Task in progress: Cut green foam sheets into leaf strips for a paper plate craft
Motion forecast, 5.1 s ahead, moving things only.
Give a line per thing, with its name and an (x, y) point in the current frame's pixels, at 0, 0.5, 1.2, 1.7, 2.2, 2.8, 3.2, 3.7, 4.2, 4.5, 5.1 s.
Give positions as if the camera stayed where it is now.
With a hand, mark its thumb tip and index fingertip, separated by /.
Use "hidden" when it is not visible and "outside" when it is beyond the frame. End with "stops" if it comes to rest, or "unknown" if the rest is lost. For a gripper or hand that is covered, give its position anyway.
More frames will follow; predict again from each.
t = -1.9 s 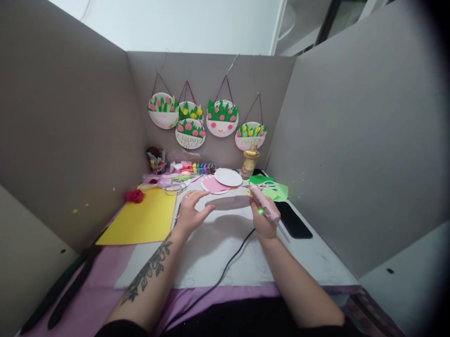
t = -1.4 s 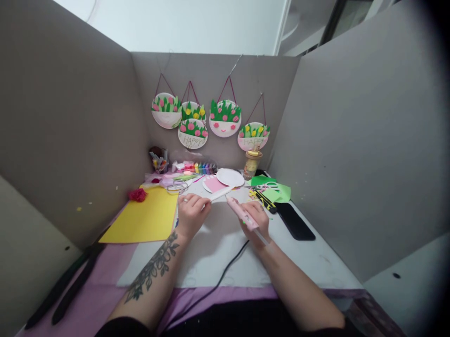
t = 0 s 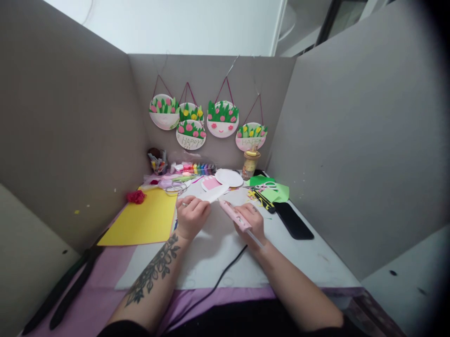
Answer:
pink hot glue gun: (236, 216) (236, 216) (231, 219) (236, 215) (232, 219) (233, 218) (235, 216) (255, 205) stops
white paper plate: (208, 196) (208, 195) (209, 195) (209, 195) (210, 196) (210, 197) (210, 196) (220, 199) (224, 204) stops
left hand: (206, 203)/(208, 206) (207, 203)/(208, 207) (208, 204)/(209, 208) (208, 204)/(209, 208) (208, 204)/(209, 207) (208, 204)/(209, 208) (208, 204)/(209, 208) (209, 204)/(210, 206) (216, 209)/(214, 207) stops
right hand: (235, 212)/(232, 212) (235, 212)/(232, 212) (231, 214)/(226, 212) (232, 212)/(227, 210) (231, 213)/(228, 212) (232, 212)/(226, 208) (234, 212)/(230, 210) (247, 202)/(246, 196) (246, 203)/(246, 200) stops

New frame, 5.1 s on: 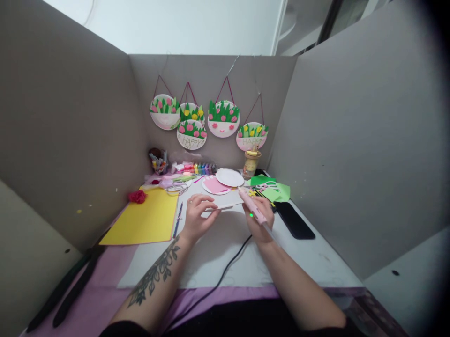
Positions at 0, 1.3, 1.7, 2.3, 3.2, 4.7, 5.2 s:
pink hot glue gun: (253, 207) (251, 207) (250, 208) (252, 204) (265, 199) (248, 212) (241, 219)
white paper plate: (224, 205) (224, 207) (225, 207) (226, 206) (234, 199) (218, 201) (212, 197)
left hand: (218, 208)/(216, 209) (218, 209)/(215, 203) (218, 208)/(217, 209) (217, 208)/(216, 201) (218, 229)/(216, 234) (215, 208)/(215, 207) (209, 206)/(209, 206)
right hand: (247, 205)/(246, 202) (246, 206)/(244, 201) (244, 206)/(243, 204) (245, 203)/(244, 202) (257, 197)/(258, 197) (243, 207)/(242, 201) (235, 212)/(233, 211)

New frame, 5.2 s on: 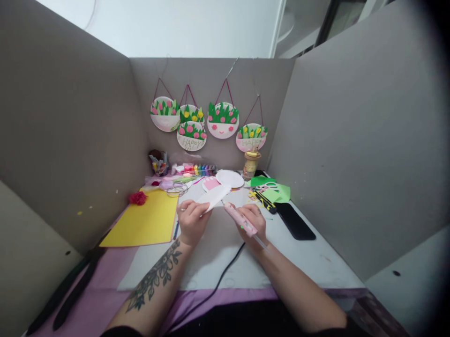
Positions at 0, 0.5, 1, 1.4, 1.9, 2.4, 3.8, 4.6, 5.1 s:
white paper plate: (212, 198) (212, 197) (212, 197) (212, 197) (211, 198) (201, 193) (205, 197) (211, 201) (211, 199)

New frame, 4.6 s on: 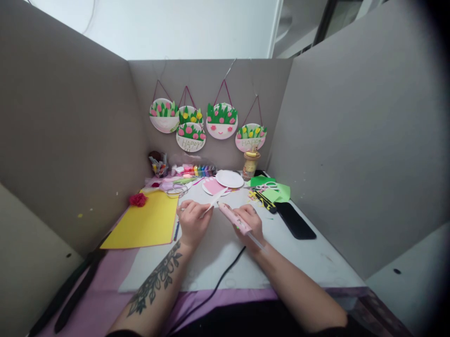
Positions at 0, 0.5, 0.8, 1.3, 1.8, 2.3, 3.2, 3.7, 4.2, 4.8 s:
pink hot glue gun: (236, 219) (237, 218) (237, 219) (236, 219) (238, 217) (236, 219) (237, 218) (251, 207) (245, 213) (268, 198)
white paper plate: (211, 201) (210, 200) (210, 200) (208, 199) (207, 199) (207, 199) (207, 199) (220, 207) (223, 210) (232, 202)
left hand: (210, 207)/(210, 209) (210, 207)/(210, 210) (210, 207)/(210, 210) (209, 207)/(210, 210) (209, 207)/(210, 210) (209, 207)/(210, 210) (209, 207)/(210, 210) (216, 211)/(215, 210) (215, 212)/(210, 200) (200, 204)/(195, 199)
right hand: (234, 213)/(230, 214) (234, 213)/(228, 208) (234, 213)/(228, 207) (233, 213)/(228, 213) (234, 213)/(227, 208) (233, 214)/(227, 210) (233, 213)/(228, 210) (242, 206)/(240, 201) (240, 212)/(237, 207) (254, 196)/(259, 194)

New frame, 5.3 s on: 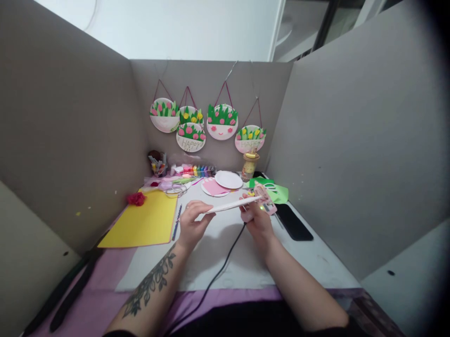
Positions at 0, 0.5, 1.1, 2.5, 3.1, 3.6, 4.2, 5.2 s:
pink hot glue gun: (264, 199) (273, 205) (243, 220) (241, 216) (242, 215) (237, 215) (233, 224) (233, 222)
white paper plate: (231, 204) (223, 200) (211, 197) (217, 206) (218, 206) (216, 208) (206, 199) (204, 198)
left hand: (213, 213)/(213, 210) (206, 209)/(207, 206) (201, 206)/(205, 202) (215, 212)/(216, 214) (217, 214)/(215, 215) (216, 215)/(219, 212) (205, 209)/(208, 207) (206, 209)/(209, 207)
right hand: (249, 198)/(248, 196) (257, 201)/(261, 196) (234, 214)/(231, 211) (236, 212)/(235, 209) (236, 213)/(236, 209) (235, 213)/(232, 211) (228, 219)/(224, 217) (229, 219)/(222, 213)

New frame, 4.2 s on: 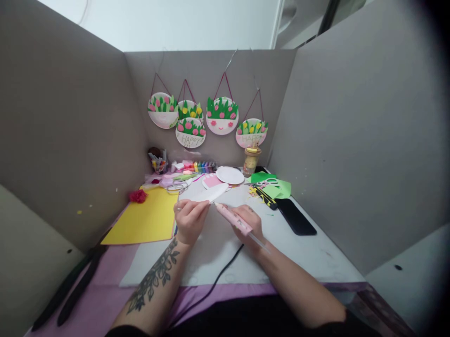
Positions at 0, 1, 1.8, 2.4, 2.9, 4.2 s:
pink hot glue gun: (234, 220) (234, 218) (230, 220) (235, 218) (247, 207) (242, 209)
white paper plate: (206, 196) (204, 194) (203, 194) (204, 195) (218, 202) (221, 208)
left hand: (206, 206)/(209, 203) (206, 205)/(209, 203) (207, 205)/(209, 204) (208, 205)/(204, 208) (211, 205)/(212, 204) (218, 209)/(216, 212)
right hand: (229, 215)/(225, 213) (230, 215)/(223, 209) (229, 216)/(222, 214) (230, 215)/(224, 211) (238, 206)/(236, 200) (237, 209)/(233, 207)

